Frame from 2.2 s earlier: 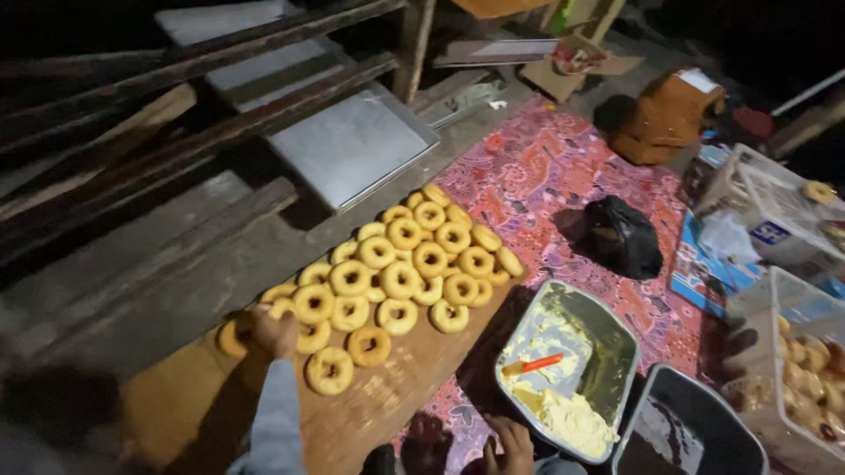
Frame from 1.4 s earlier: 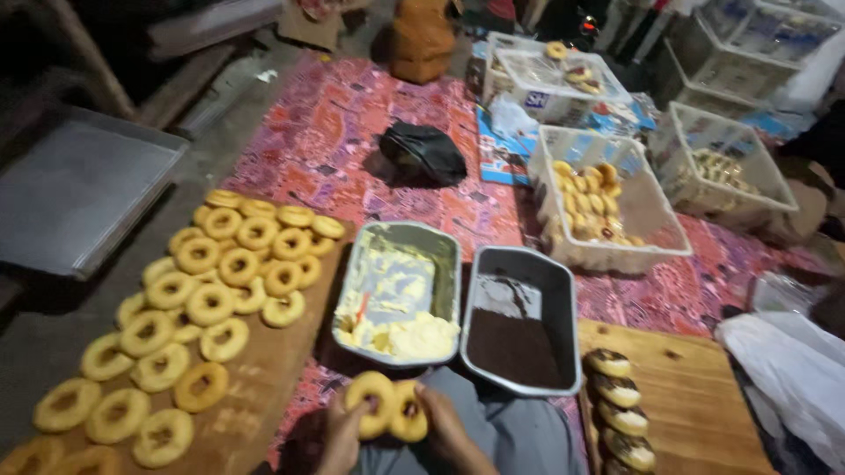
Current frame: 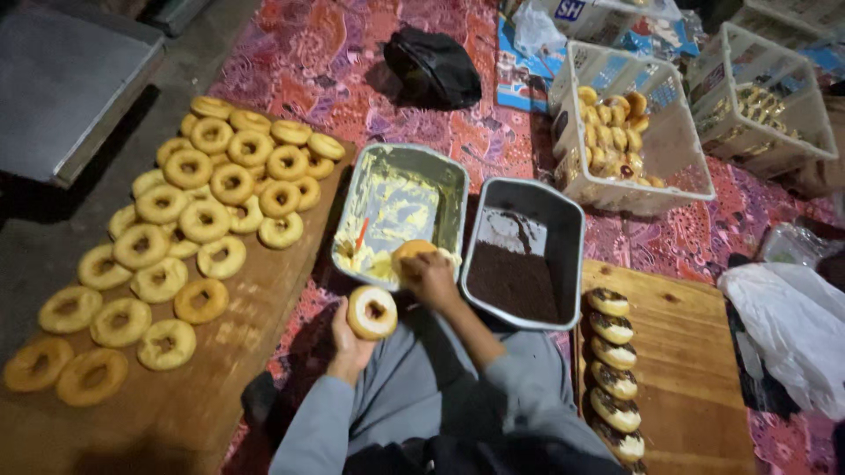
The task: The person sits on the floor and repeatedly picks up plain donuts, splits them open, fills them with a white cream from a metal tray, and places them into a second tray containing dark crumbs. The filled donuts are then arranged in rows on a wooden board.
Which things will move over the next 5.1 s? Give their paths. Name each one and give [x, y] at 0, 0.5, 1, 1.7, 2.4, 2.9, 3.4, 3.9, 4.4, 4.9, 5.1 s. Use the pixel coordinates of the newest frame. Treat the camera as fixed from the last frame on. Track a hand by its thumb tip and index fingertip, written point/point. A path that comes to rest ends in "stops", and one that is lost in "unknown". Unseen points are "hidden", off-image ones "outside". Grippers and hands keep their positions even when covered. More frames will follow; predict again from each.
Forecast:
ring donut: [415, 259] [440, 304] [508, 273] [573, 318] [606, 282] stops
ring donut: [372, 313] [415, 307] [444, 316] [440, 322] [475, 332] [510, 271] [568, 287] [614, 261] stops
left hand: [341, 295]/[370, 288] [401, 287]/[422, 282] [416, 303]/[440, 302] [409, 309]/[436, 307] [445, 313]/[477, 325] [447, 317]/[463, 319] [449, 309]/[470, 313] [446, 305]/[468, 314] [444, 303]/[468, 310] stops
right hand: [402, 282]/[401, 262] [445, 326]/[447, 302] [504, 282]/[505, 266] [600, 325]/[595, 315] [597, 301]/[587, 290] [502, 272]/[507, 257] [584, 298]/[572, 291] [622, 262]/[627, 258] [651, 304]/[658, 300] [619, 395]/[660, 372] [589, 388]/[632, 359]

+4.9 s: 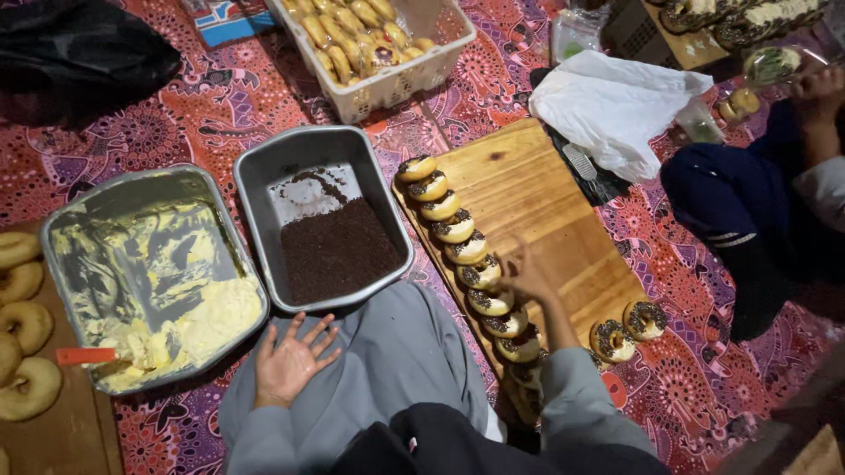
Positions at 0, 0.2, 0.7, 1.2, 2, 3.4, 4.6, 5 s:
golden-brown ring donut: hidden hidden hidden hidden hidden hidden outside [77, 472]
left hand: [272, 324]/[303, 315] [272, 323]/[303, 314] [274, 322]/[304, 314] [274, 324]/[304, 315] [278, 323]/[306, 317] [282, 324]/[309, 316] outside outside/[75, 463]
right hand: [494, 278]/[516, 234] [469, 289]/[490, 239] [451, 261]/[476, 212] [441, 242]/[464, 195] [428, 226]/[450, 177] [406, 178]/[436, 140] [273, 398]/[255, 386] [227, 406]/[214, 377]

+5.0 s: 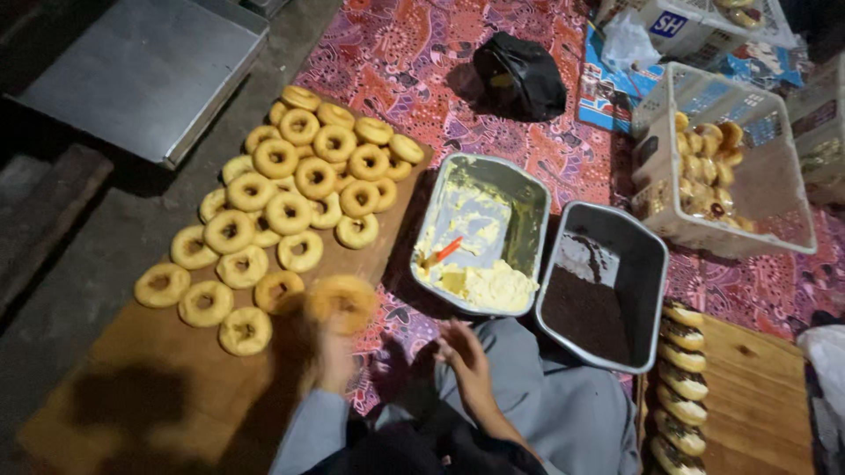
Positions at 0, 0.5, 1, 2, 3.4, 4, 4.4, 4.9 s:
golden-brown ring donut: [343, 303] [515, 341] [486, 352] [467, 315] [574, 312] outside outside outside
golden-brown ring donut: [325, 305] [450, 334] [443, 347] [438, 341] [513, 366] [483, 352] [486, 348] [547, 422]
left hand: [346, 314]/[344, 297] [432, 325]/[451, 318] [420, 324]/[446, 317] [412, 323]/[437, 312] [477, 351]/[498, 349] [456, 330]/[477, 329] [463, 330]/[486, 328] [519, 374]/[530, 382]
right hand: [449, 349]/[454, 322] [519, 330]/[502, 320] [468, 374]/[476, 344] [454, 332]/[457, 316] [551, 321]/[549, 311] outside outside [576, 410]/[551, 393]

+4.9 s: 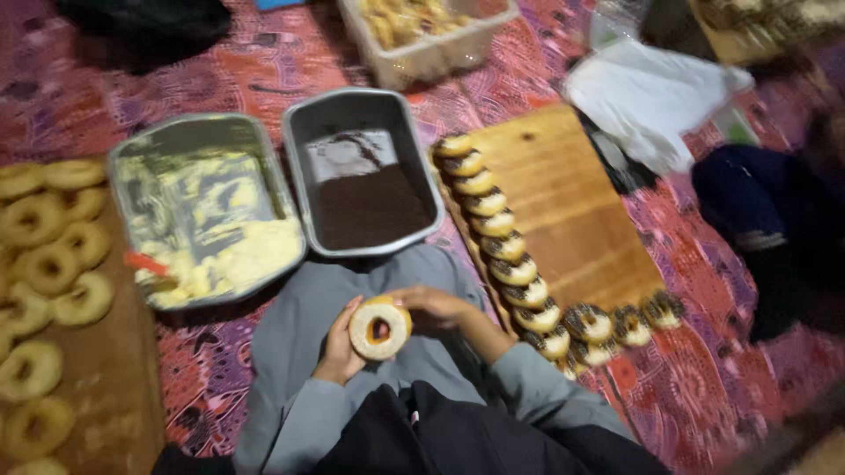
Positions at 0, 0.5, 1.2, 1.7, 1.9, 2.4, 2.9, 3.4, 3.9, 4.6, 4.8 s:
golden-brown ring donut: [379, 329] [358, 214] [582, 288] [573, 299] stops
pale ring donut: outside outside outside outside outside outside [44, 425] [212, 356] [200, 306] [209, 339] [244, 284]
pale ring donut: outside outside outside outside outside outside [28, 434] [256, 364] [251, 332] [252, 341] [266, 322]
left hand: [352, 300]/[370, 296] [327, 296]/[350, 283] [320, 302]/[340, 291] [317, 342]/[336, 333] [256, 368]/[275, 357] outside [80, 414]/[45, 437] [231, 353]/[246, 334] [224, 334]/[242, 309] [225, 335]/[247, 306] [236, 327]/[257, 299]
right hand: [400, 298]/[382, 297] [357, 225]/[355, 214] [598, 292]/[604, 282] [612, 304]/[618, 292] [573, 287]/[578, 279] [438, 260]/[435, 244] [328, 297]/[322, 285] [267, 362]/[251, 333] [252, 316]/[240, 305] [263, 324]/[240, 302] [274, 313]/[260, 282]

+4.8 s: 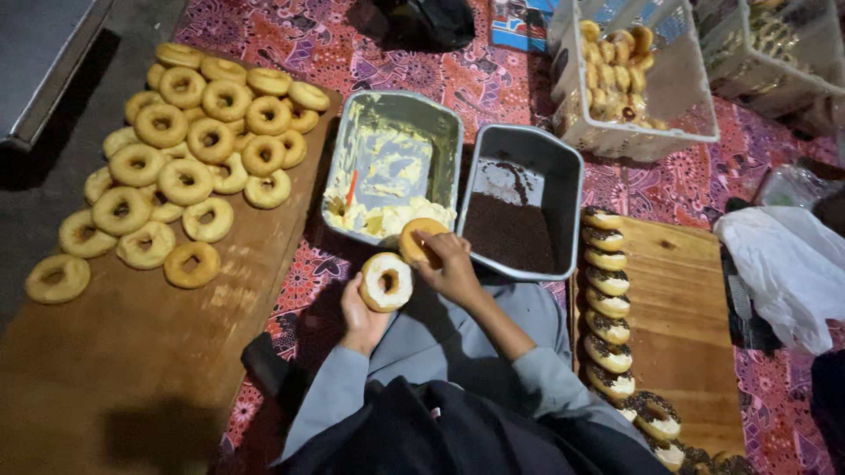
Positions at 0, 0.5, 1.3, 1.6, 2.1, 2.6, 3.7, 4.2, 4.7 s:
pale ring donut: [424, 241] [460, 300] [506, 252] [509, 223] [526, 245] [664, 384] [654, 394] stops
pale ring donut: [385, 281] [433, 289] [448, 287] [437, 289] [440, 302] [425, 294] [500, 234] [602, 299] [645, 356]
left hand: [358, 272]/[384, 258] [423, 283]/[433, 262] [419, 281]/[443, 270] [407, 282]/[430, 276] [412, 293]/[435, 290] [393, 283]/[414, 277] [434, 282]/[451, 282] [429, 278]/[448, 279] [426, 276]/[446, 279]
right hand: [407, 277]/[410, 246] [452, 321]/[457, 294] [470, 282]/[484, 253] [509, 236]/[505, 218] [538, 238]/[522, 235] [684, 396]/[692, 387] [485, 240]/[484, 231] [627, 305]/[609, 295] [653, 362]/[663, 357]

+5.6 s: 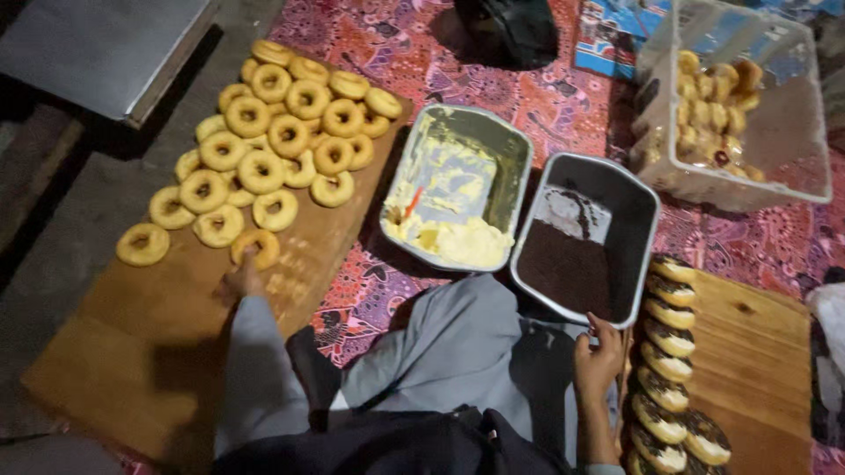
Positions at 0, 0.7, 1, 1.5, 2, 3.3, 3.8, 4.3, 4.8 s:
golden-brown ring donut: [255, 249] [175, 246] [262, 282] [471, 298] [477, 241] [482, 280] [518, 298] [563, 280] [705, 394]
pale ring donut: [143, 244] [140, 245] [234, 267] [406, 307] [422, 302] [422, 293] [472, 288] [487, 328] [481, 322]
left hand: [233, 252]/[219, 273] [167, 230]/[128, 230] [270, 284]/[239, 285] [397, 293]/[417, 284] [391, 288]/[420, 285] [396, 284]/[417, 275] [454, 275]/[475, 269] [465, 310]/[489, 312] [460, 302]/[482, 304]
right hand: [587, 337]/[591, 316] [537, 303]/[537, 288] [461, 298]/[456, 285] [490, 303]/[482, 285] [463, 262]/[461, 245] [466, 304]/[465, 280] [511, 332]/[504, 296] [551, 287]/[549, 273] [731, 414]/[725, 392]

